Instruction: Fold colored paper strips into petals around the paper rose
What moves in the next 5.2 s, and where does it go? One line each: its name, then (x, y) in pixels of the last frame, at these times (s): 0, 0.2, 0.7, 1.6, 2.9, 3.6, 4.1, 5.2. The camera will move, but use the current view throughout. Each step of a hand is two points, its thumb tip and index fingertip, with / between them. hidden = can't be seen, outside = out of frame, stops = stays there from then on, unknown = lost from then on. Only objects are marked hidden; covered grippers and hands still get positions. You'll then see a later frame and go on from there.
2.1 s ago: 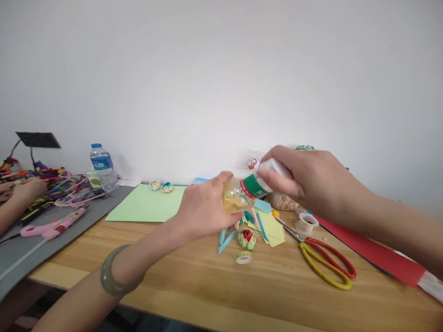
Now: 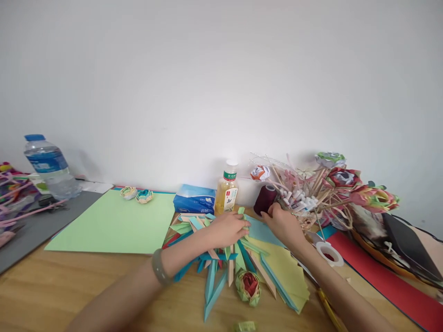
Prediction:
green and red paper rose: (248, 286) (248, 286) (248, 286) (248, 286) (254, 209) (254, 213) (255, 212) (260, 213)
maroon thread spool: (264, 200) (263, 197) (255, 191) stops
left hand: (249, 230)/(250, 228) (221, 204)/(226, 205) (188, 210)/(191, 193) (192, 193)/(189, 180) (254, 200)/(261, 193) (263, 229)/(260, 200) (263, 235)/(264, 198) (268, 227)/(264, 197)
right hand: (264, 215)/(266, 209) (260, 216)/(262, 210) (252, 220)/(251, 213) (263, 287)/(249, 258) (271, 215)/(265, 216) (271, 219)/(264, 220) (275, 222)/(267, 223) (279, 215)/(276, 212)

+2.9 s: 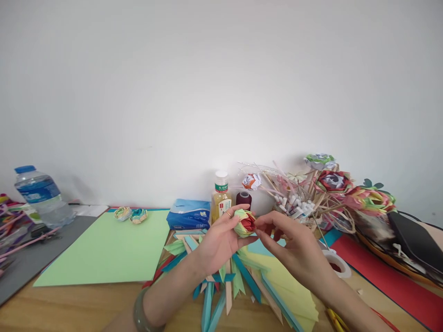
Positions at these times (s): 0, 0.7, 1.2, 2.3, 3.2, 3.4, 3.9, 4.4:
left hand: (242, 214)/(250, 205) (253, 246)/(250, 212) (253, 253)/(253, 210) (258, 243)/(252, 210) (249, 229)/(255, 216) (247, 229)/(249, 215) (249, 235)/(252, 223) (251, 241)/(260, 232)
right hand: (261, 229)/(255, 231) (262, 234)/(255, 235) (266, 236)/(257, 239) (268, 230)/(264, 226) (270, 231)/(266, 237) (261, 229)/(264, 243) (256, 232)/(259, 243) (257, 230)/(261, 245)

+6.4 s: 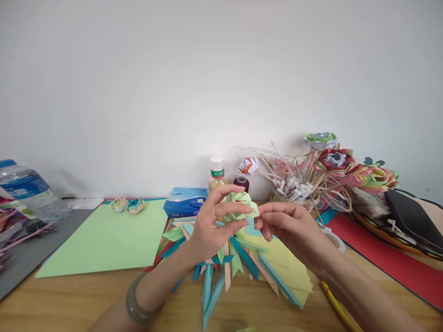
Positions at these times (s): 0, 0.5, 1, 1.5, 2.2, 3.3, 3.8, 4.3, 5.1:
green and red paper rose: (242, 207) (241, 207) (238, 206) (240, 208) (242, 209) (245, 215) stops
left hand: (245, 221)/(254, 212) (243, 219)/(255, 213) (240, 215)/(256, 214) (245, 221)/(257, 213) (247, 222)/(253, 211) (253, 227)/(259, 219) (251, 226)/(256, 217) (251, 225)/(255, 210) (240, 205)/(251, 204)
right hand: (258, 215)/(254, 215) (255, 213)/(253, 218) (259, 205)/(257, 215) (259, 209)/(258, 219) (258, 213)/(258, 221) (257, 219)/(263, 225) (254, 219)/(261, 224) (253, 216)/(255, 221) (265, 201)/(261, 210)

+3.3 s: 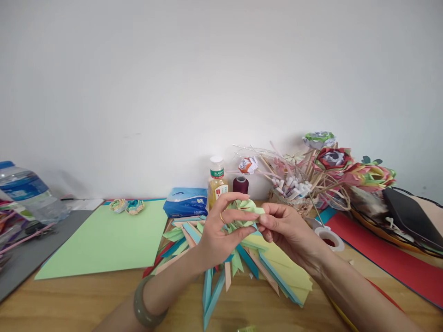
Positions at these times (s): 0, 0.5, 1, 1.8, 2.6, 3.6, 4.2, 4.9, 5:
green and red paper rose: (244, 214) (244, 213) (243, 212) (245, 215) (248, 222) (252, 222) (247, 217) (244, 213) (244, 214)
left hand: (253, 226)/(258, 218) (251, 225)/(255, 216) (250, 224)/(254, 209) (240, 205)/(250, 203) (241, 201)/(252, 204) (244, 207)/(256, 209) (240, 206)/(250, 206) (245, 222)/(254, 209) (246, 221)/(249, 198)
right hand: (256, 218)/(263, 224) (253, 218)/(261, 223) (253, 215)/(255, 220) (264, 200)/(261, 209) (259, 215)/(261, 212) (272, 231)/(260, 231) (270, 217)/(270, 221) (258, 215)/(264, 227) (257, 214)/(263, 225)

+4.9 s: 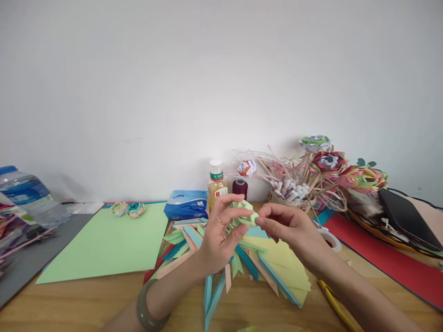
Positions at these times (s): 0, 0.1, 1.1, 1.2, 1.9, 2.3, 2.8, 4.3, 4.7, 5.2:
left hand: (244, 224)/(253, 211) (245, 223)/(247, 200) (247, 218)/(242, 204) (244, 218)/(236, 201) (248, 220)/(236, 187) (257, 232)/(241, 197) (265, 245)/(247, 206) (241, 209)/(245, 206) (238, 204)/(251, 217) (235, 201)/(254, 222)
right hand: (256, 217)/(262, 229) (256, 216)/(261, 227) (259, 222)/(252, 217) (265, 216)/(257, 213) (258, 214)/(261, 225) (266, 208)/(266, 212) (264, 217)/(260, 216) (254, 217)/(261, 226) (259, 228)/(251, 228) (275, 241)/(258, 236)

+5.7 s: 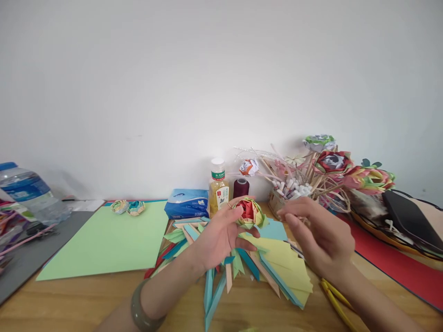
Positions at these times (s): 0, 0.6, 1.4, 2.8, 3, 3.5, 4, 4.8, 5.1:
green and red paper rose: (249, 213) (250, 216) (265, 241) (246, 212) (248, 213) (246, 212) (243, 217) stops
left hand: (243, 206)/(253, 201) (257, 237)/(256, 198) (251, 216)/(264, 206) (258, 227)/(252, 198) (261, 230)/(253, 201) (259, 225)/(250, 199) (251, 223)/(250, 204) stops
right hand: (284, 216)/(279, 226) (267, 218)/(266, 215) (271, 216)/(274, 229) (260, 219)/(258, 228) (263, 222)/(260, 231) (261, 221)/(255, 227) (258, 223)/(256, 232) (256, 222)/(253, 230) (255, 220)/(258, 232)

